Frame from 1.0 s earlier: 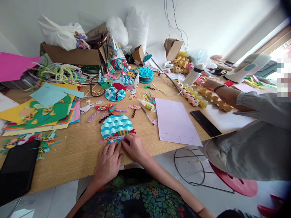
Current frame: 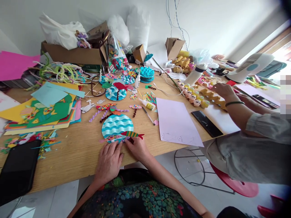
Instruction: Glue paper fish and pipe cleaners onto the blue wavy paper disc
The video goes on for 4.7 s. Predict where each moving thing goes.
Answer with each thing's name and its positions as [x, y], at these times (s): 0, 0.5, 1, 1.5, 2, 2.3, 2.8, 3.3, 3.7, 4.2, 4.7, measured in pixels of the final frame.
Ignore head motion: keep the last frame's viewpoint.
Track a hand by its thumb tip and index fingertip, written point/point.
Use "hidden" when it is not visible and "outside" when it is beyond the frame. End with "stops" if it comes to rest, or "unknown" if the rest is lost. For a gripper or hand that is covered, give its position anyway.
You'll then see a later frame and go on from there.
right hand: [126, 139]/[127, 146] [124, 139]/[126, 144] [124, 140]/[127, 145] [136, 144]/[134, 144] [133, 147]/[130, 148] [128, 149]/[126, 150] [128, 150]/[126, 151] [128, 150]/[126, 152] [128, 150]/[126, 152] [127, 150]/[127, 154] [128, 150]/[128, 154]

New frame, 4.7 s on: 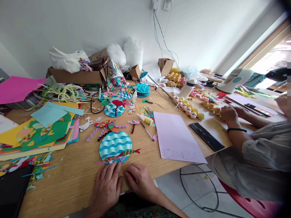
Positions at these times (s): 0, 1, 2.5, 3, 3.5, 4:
right hand: [127, 172]/[127, 177] [128, 170]/[127, 175] [128, 169]/[128, 173] [128, 170]/[127, 174] [128, 170]/[127, 175] [135, 166]/[130, 167]

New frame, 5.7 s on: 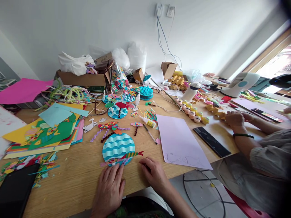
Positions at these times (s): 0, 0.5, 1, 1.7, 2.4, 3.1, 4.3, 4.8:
red and green striped paper fish: [131, 155] [131, 155] [131, 155] [131, 155] [124, 156] [131, 155] stops
right hand: [143, 165]/[139, 165] [138, 173]/[133, 174] [149, 155]/[145, 156] [139, 173]/[135, 175] [123, 162]/[120, 155] [150, 144]/[146, 139] [134, 173]/[127, 172] [130, 172]/[122, 167]

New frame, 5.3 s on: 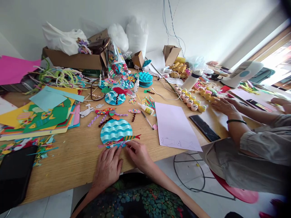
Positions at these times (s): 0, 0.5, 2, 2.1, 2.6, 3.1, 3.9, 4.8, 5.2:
small pink paper fish with dark pipe cleaner: [135, 111] [135, 111] [135, 111] [135, 111] [135, 111] [135, 111] [135, 111] [135, 111] [141, 112]
right hand: [128, 147]/[123, 146] [124, 143]/[124, 148] [135, 146]/[131, 147] [135, 148]/[131, 148] [158, 119]/[155, 118] [148, 111]/[147, 108] [143, 113]/[138, 114] [142, 107]/[144, 109] [148, 99]/[149, 100]

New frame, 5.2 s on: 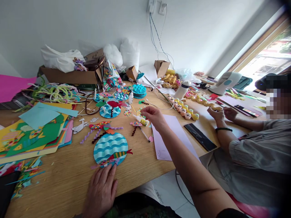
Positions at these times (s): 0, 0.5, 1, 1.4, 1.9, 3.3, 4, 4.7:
small pink paper fish with dark pipe cleaner: [136, 125] [138, 122] [137, 122] [137, 132] stops
right hand: [141, 113]/[142, 113] [151, 104]/[147, 101] [156, 102]/[149, 109] [144, 156]/[143, 157] [158, 195]/[157, 196] [136, 150]/[133, 152] [144, 141]/[142, 142] [144, 124]/[145, 120]

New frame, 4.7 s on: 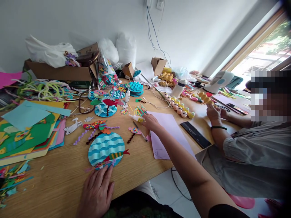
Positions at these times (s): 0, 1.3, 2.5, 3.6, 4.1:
glue bottle with yellow label: [140, 119] [156, 92] [164, 67] [166, 69] [136, 117]
small pink paper fish with dark pipe cleaner: [135, 131] [134, 116] [135, 129] stops
right hand: [141, 123]/[142, 119] [155, 99]/[158, 96] [165, 75]/[170, 70] [166, 81]/[169, 79] [139, 118]/[139, 116]

